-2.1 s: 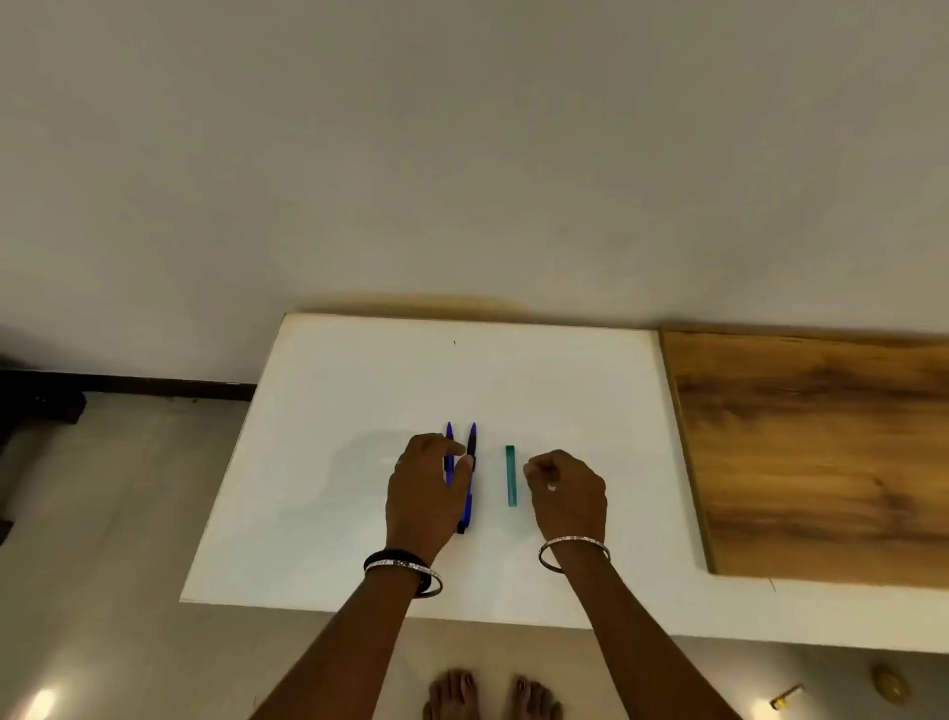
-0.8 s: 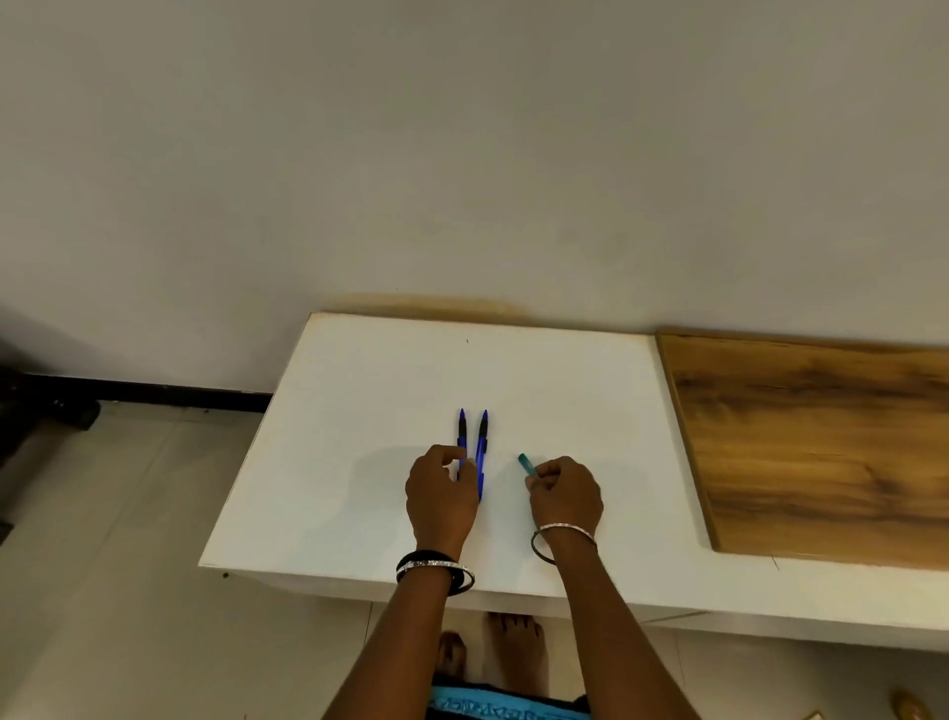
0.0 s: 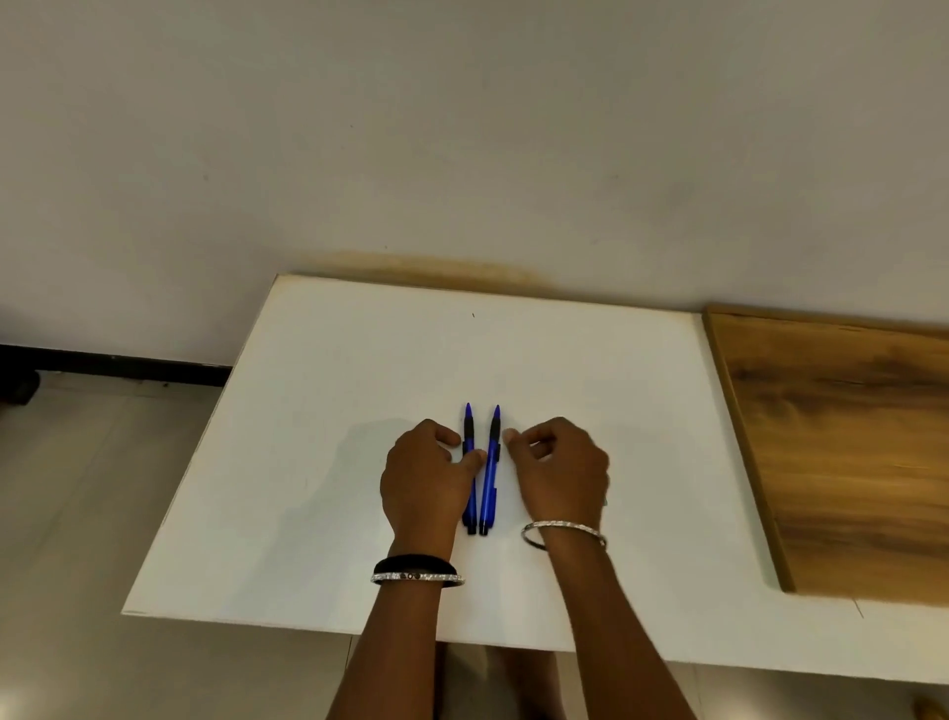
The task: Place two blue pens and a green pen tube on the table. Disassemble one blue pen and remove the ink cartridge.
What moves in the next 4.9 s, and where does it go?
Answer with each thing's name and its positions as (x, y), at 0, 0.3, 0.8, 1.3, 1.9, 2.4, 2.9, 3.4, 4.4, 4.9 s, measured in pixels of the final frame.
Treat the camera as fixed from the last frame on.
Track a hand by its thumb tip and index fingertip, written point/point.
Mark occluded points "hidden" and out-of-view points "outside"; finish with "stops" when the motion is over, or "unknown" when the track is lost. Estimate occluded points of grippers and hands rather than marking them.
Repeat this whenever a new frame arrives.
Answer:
blue pen with black grip: (492, 468) (498, 446) (535, 438) (503, 413) (519, 430) (486, 422) (490, 424) (497, 438) (485, 425) (487, 424)
small black pen end cap: (483, 530) (513, 504) (564, 459) (550, 379) hidden hidden (564, 439) stops
small grey eraser plug: hidden hidden hidden hidden hidden (529, 395) (530, 395) hidden hidden (545, 439)
left hand: (480, 442)/(453, 436) (456, 421)/(445, 422) (519, 443)/(535, 392) (526, 405)/(520, 384) (546, 423)/(542, 414) (510, 409)/(508, 408) (513, 409)/(508, 405) (530, 425)/(524, 412) (514, 411)/(503, 402) (513, 410)/(506, 405)
right hand: (512, 424)/(528, 438) (490, 442)/(507, 448) (524, 408)/(517, 418) (555, 410)/(545, 411) (572, 404)/(563, 403) (582, 399)/(583, 400) (550, 439)/(561, 419) (542, 407)/(537, 407) (542, 433)/(536, 417) (572, 455)/(600, 452)

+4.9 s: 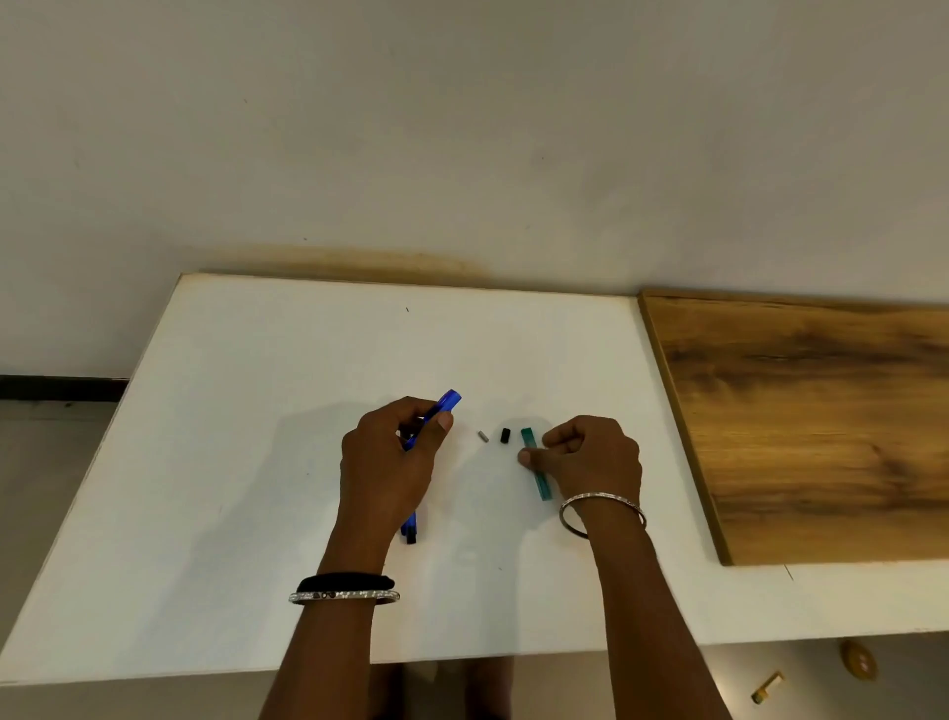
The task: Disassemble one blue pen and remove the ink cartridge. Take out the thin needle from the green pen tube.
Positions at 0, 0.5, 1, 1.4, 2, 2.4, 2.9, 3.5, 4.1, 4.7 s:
translucent green tube: (537, 465) (536, 443) (497, 404) (490, 414) (481, 415) (482, 413) (477, 421) (468, 410) stops
small green tube cap: (526, 434) (528, 414) (525, 386) hidden hidden hidden hidden hidden hidden (545, 435)
left hand: (447, 410)/(441, 404) (460, 413)/(459, 408) (484, 423)/(477, 418) (485, 424)/(476, 413) (472, 422)/(468, 426) (471, 419)/(469, 419) (462, 413)/(449, 406) (449, 394)/(438, 390) (459, 408)/(449, 402) (457, 412)/(450, 403)
right hand: (514, 451)/(543, 446) (517, 433)/(530, 430) (504, 397)/(501, 385) (507, 392)/(507, 393) (536, 388)/(535, 394) (538, 421)/(550, 428) (499, 404)/(496, 404) (497, 420)/(490, 404) (509, 394)/(510, 378) (514, 379)/(521, 366)

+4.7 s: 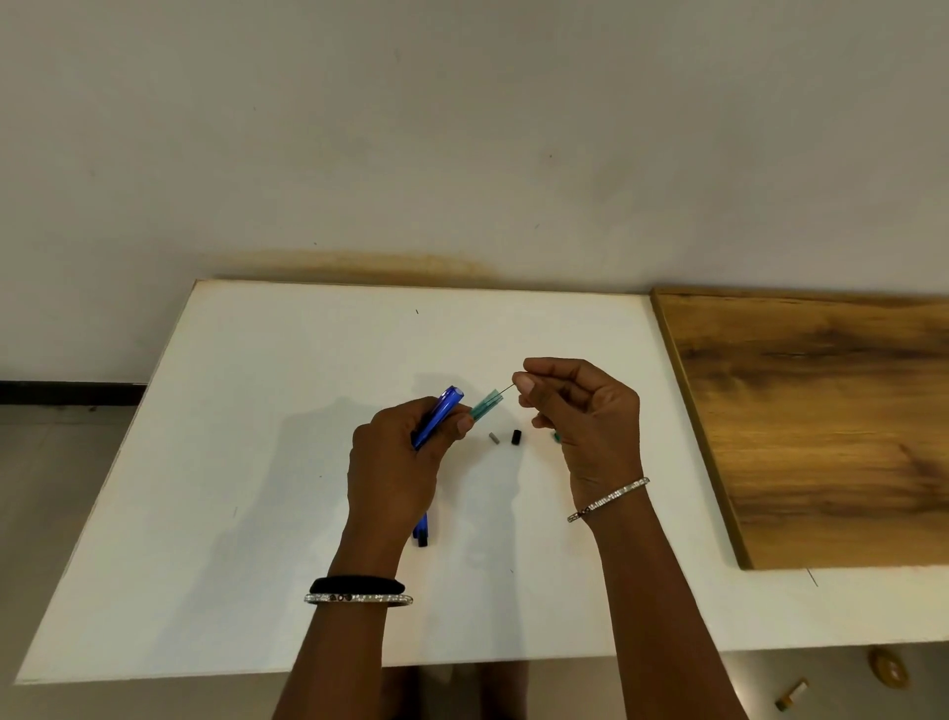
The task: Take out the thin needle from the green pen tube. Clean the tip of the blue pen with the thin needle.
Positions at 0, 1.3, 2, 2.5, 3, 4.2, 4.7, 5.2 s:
translucent green tube: (482, 408) (487, 416) (485, 418) (483, 422) (490, 413) (539, 475) stops
small grey eraser plug: (494, 438) (494, 438) (494, 438) (494, 438) (494, 438) (494, 438) (482, 416) (469, 391)
left hand: (467, 413)/(461, 405) (475, 418)/(460, 409) (473, 418)/(456, 410) (475, 418)/(460, 410) (481, 418)/(476, 419) (471, 397)/(468, 394) (461, 399)/(457, 383) (456, 412)/(447, 388)
right hand: (524, 380)/(531, 366) (533, 365)/(537, 348) (518, 369)/(525, 352) (482, 391)/(481, 375) (510, 388)/(512, 378) (534, 417)/(541, 416) (501, 427)/(501, 432) (482, 392)/(478, 378)

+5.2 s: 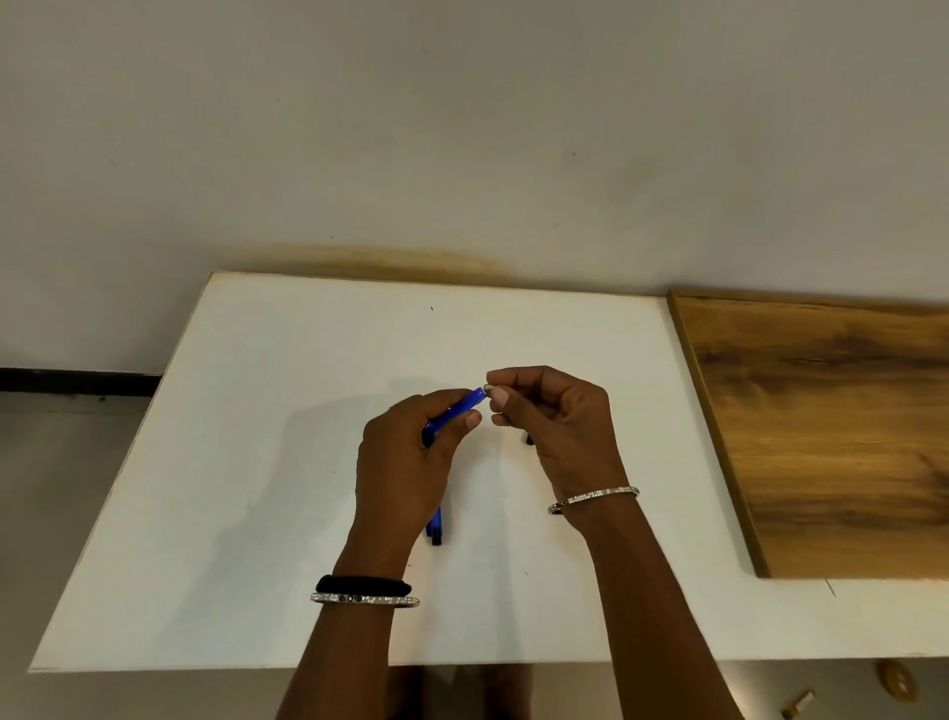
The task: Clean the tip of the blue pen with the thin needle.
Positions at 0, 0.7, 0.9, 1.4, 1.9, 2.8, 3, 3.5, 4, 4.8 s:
blue pen with black grip: (442, 420) (449, 424) (448, 421) (449, 419) (453, 421) (457, 425) (457, 426) (466, 420) (597, 421) (605, 428)
small black pen end cap: (529, 439) (529, 439) (529, 439) (529, 439) (522, 426) (508, 398) (507, 397) (584, 393) (664, 390) (682, 403)
left hand: (472, 410)/(463, 386) (478, 412)/(474, 391) (478, 410)/(472, 387) (481, 406)/(475, 385) (489, 408)/(472, 399) (493, 415)/(481, 403) (494, 415)/(482, 405) (501, 407)/(494, 400) (516, 464)/(531, 453) (523, 450)/(539, 443)
right hand: (499, 391)/(496, 376) (504, 399)/(505, 387) (502, 404)/(499, 385) (548, 393)/(551, 389) (522, 436)/(534, 435) (513, 397)/(512, 375) (514, 401)/(516, 383) (505, 387)/(490, 389) (672, 376)/(635, 396) (657, 382)/(656, 422)

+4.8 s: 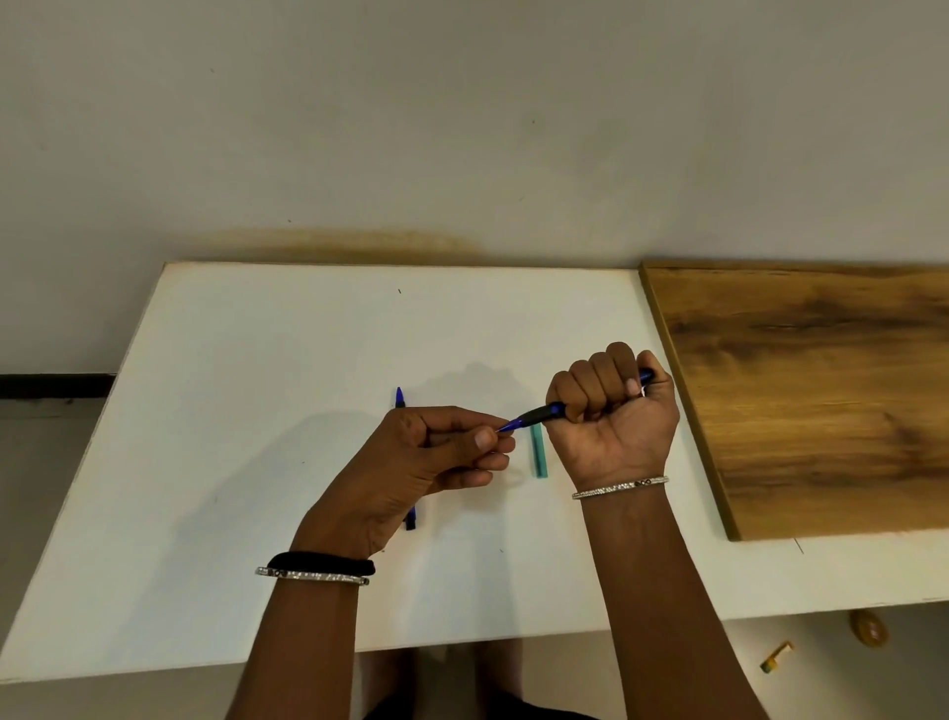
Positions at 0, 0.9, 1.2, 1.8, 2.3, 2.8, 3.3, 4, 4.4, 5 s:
blue pen with black grip: (575, 404) (583, 400) (583, 399) (586, 398) (586, 398) (586, 396) (569, 375) (592, 393) stops
small black pen end cap: (649, 374) (660, 372) (662, 368) (668, 359) (665, 360) (662, 349) (638, 327) (666, 344) stops
left hand: (491, 430)/(508, 422) (492, 425)/(512, 418) (493, 425)/(512, 417) (491, 430)/(511, 420) (492, 429)/(512, 419) (493, 436)/(512, 427) (501, 439)/(519, 439) (504, 435)/(526, 430) stops
right hand: (627, 354)/(624, 394) (635, 348)/(631, 390) (635, 345)/(635, 386) (643, 335)/(634, 381) (637, 336)/(636, 379) (646, 323)/(625, 376) (646, 314)/(597, 335) (653, 321)/(633, 373) stops

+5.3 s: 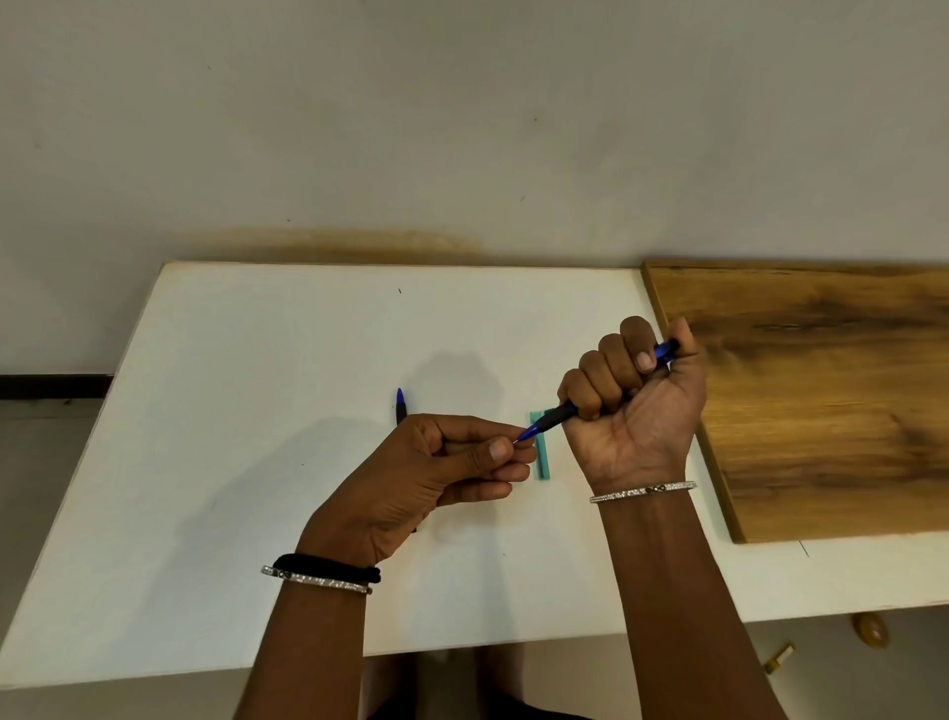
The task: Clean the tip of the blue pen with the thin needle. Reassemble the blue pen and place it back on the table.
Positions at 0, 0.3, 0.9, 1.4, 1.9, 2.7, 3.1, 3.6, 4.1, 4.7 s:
blue pen with black grip: (598, 393) (587, 386) (595, 392) (594, 391) (594, 390) (563, 362) (530, 347) (483, 413) (468, 417) (459, 438)
blue pen with black grip: (400, 408) (400, 408) (400, 408) (400, 408) (400, 408) (400, 408) (400, 408) (400, 408) (392, 459) (375, 388)
small black pen end cap: (673, 344) (659, 335) (669, 344) (666, 341) (665, 344) (623, 323) (588, 376) hidden hidden (478, 485)
left hand: (508, 438)/(531, 429) (505, 433)/(527, 429) (507, 438)/(527, 426) (508, 438)/(528, 426) (507, 434)/(529, 426) (415, 382)/(431, 392) (398, 390)/(412, 401) (396, 401)/(384, 418) (413, 431)/(394, 450) (375, 381)/(385, 382)
right hand: (660, 320)/(636, 370) (667, 316)/(608, 358) (662, 324)/(623, 385) (664, 323)/(618, 384) (662, 325)/(617, 385) (577, 331)/(546, 323) (521, 346)/(517, 331) (466, 399)/(478, 386) (463, 416)/(485, 427) (453, 428)/(430, 388)

